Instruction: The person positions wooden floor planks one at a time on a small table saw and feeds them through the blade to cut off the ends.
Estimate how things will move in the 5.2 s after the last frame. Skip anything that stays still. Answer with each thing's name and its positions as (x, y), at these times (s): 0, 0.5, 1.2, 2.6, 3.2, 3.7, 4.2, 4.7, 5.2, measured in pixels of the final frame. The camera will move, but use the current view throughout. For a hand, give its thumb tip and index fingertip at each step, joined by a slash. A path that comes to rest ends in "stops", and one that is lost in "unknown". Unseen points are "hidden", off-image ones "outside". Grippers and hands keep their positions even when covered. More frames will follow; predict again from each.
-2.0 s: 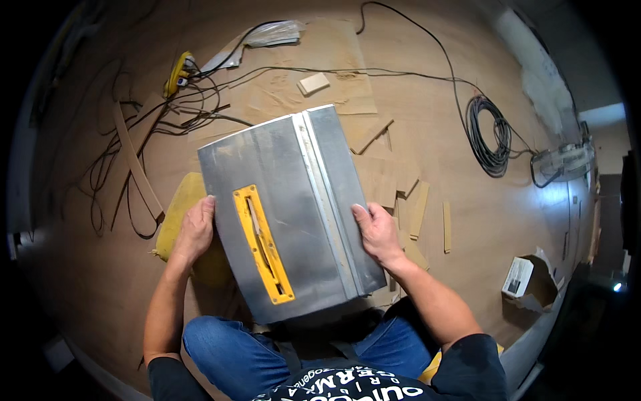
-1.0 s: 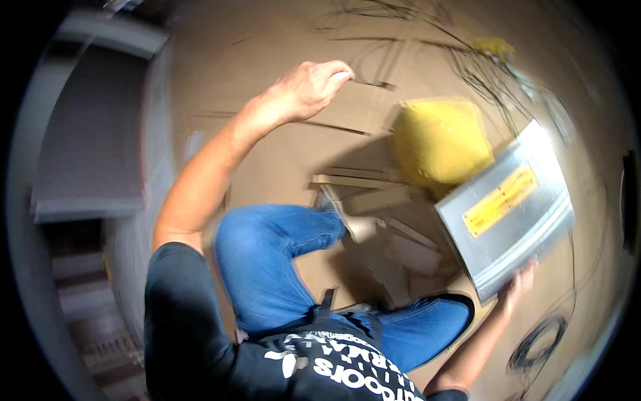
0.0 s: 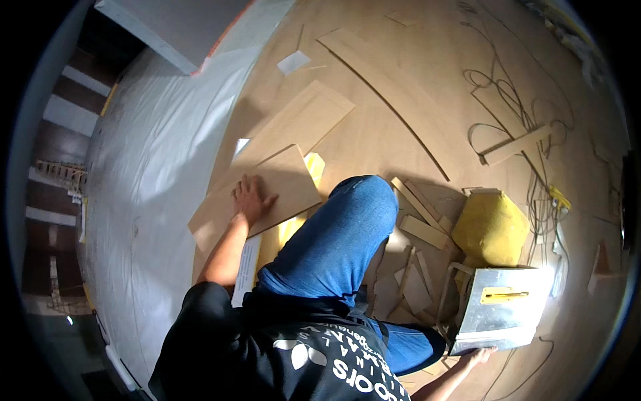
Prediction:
short wooden floor plank: (255, 198) (263, 193) (558, 219) (542, 245) stops
left hand: (277, 198)/(255, 178) (268, 209)/(271, 208) (537, 219)/(536, 220) (527, 258)/(525, 258) stops
right hand: (496, 346)/(491, 339) (494, 340)/(482, 337) (490, 343)/(476, 343) (539, 297)/(549, 296) stops

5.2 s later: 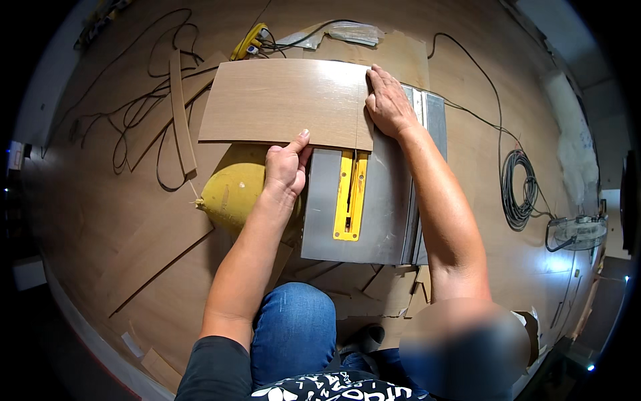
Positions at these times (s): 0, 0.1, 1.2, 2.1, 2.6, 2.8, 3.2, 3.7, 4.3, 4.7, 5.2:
left hand: (304, 133)/(305, 135) (305, 133)/(305, 136) (305, 137)/(305, 139) (307, 135)/(307, 136) (307, 132)/(308, 134) (307, 132)/(307, 134) (306, 135)/(306, 137) (306, 136)/(303, 142) (305, 141)/(305, 144) (305, 144)/(304, 148) (304, 146)/(302, 152)
right hand: (374, 94)/(374, 69) (374, 94)/(374, 69) (375, 97)/(375, 73) (377, 96)/(377, 72) (376, 95)/(377, 70) (376, 95)/(378, 71) (376, 97)/(377, 72) (376, 99)/(377, 75) (375, 103)/(376, 78) stops

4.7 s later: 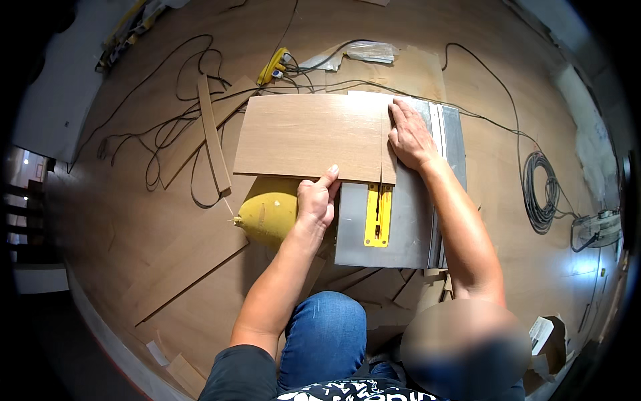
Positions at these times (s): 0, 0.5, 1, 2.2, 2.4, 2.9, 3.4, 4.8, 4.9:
short wooden floor plank: (317, 137) (317, 132) (317, 130) (319, 122) (317, 121) (315, 118) (315, 114) (311, 110) (310, 110)
left hand: (333, 169)/(333, 173) (333, 172)/(332, 177) (332, 173)/(331, 179) (329, 178)/(328, 184) (329, 179)/(328, 184) (328, 182)/(327, 183) (327, 185)/(326, 186) (323, 199)/(320, 202) (323, 201)/(319, 204)

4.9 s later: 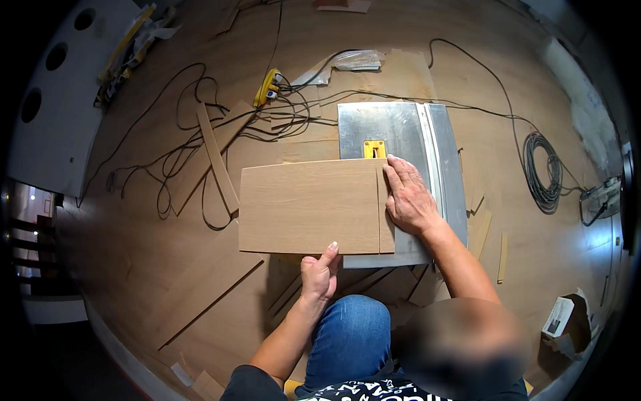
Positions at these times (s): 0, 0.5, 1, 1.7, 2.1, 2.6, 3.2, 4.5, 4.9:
short wooden floor plank: (316, 208) (313, 211) (312, 215) (306, 219) (221, 237) (239, 251) (246, 239) stops
long wooden floor plank: (207, 386) (207, 386) (207, 386) (207, 386) (207, 386) (207, 386) (207, 386) outside (163, 324)
narrow wooden offcut strip: hidden hidden (386, 213) (384, 219) (415, 229) (428, 224) hidden hidden hidden
left hand: (333, 245)/(331, 249) (333, 249)/(330, 255) (333, 253)/(330, 259) (336, 256)/(334, 258) (248, 253)/(248, 254) (259, 259)/(264, 260) (297, 361)/(302, 360) (259, 390)/(259, 385) (199, 372)/(191, 359)

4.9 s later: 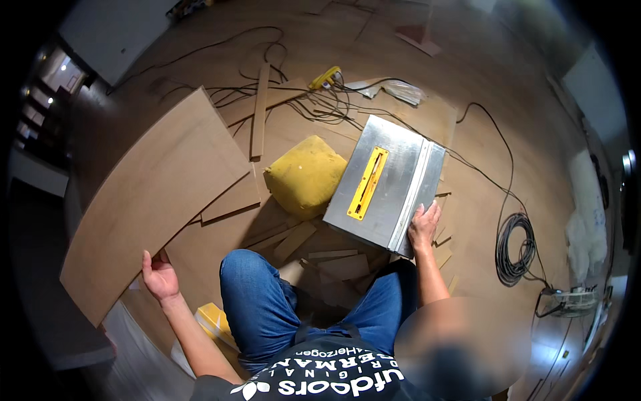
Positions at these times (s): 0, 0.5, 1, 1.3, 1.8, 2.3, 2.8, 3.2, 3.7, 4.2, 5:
long wooden floor plank: (150, 195) (280, 106) (315, 114) (319, 115) stops
left hand: (144, 254)/(145, 242) (253, 129)/(256, 125) (297, 130)/(297, 129) (272, 122)/(272, 121) (269, 121)/(267, 118) (268, 124)/(266, 119) stops
right hand: (422, 206)/(435, 201) (431, 152)/(438, 144) (398, 128)/(402, 118) stops

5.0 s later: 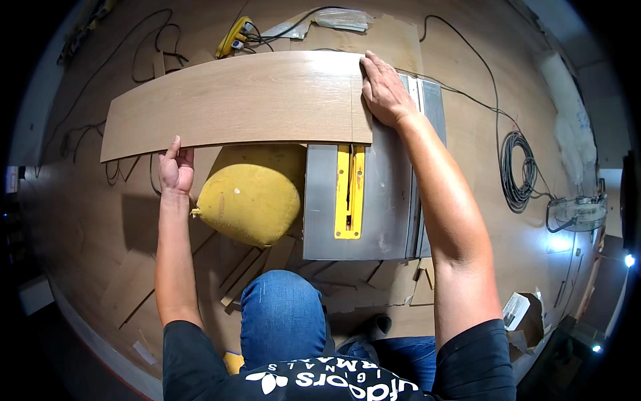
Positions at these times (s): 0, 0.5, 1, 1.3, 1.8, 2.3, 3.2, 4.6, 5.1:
left hand: (176, 140)/(172, 134) (176, 140)/(171, 135) (174, 142)/(172, 138) (175, 141)/(173, 138) (175, 142)/(173, 138) (175, 143)/(170, 136) (170, 143)/(169, 143) (169, 147)/(164, 144) (167, 155)/(164, 150)

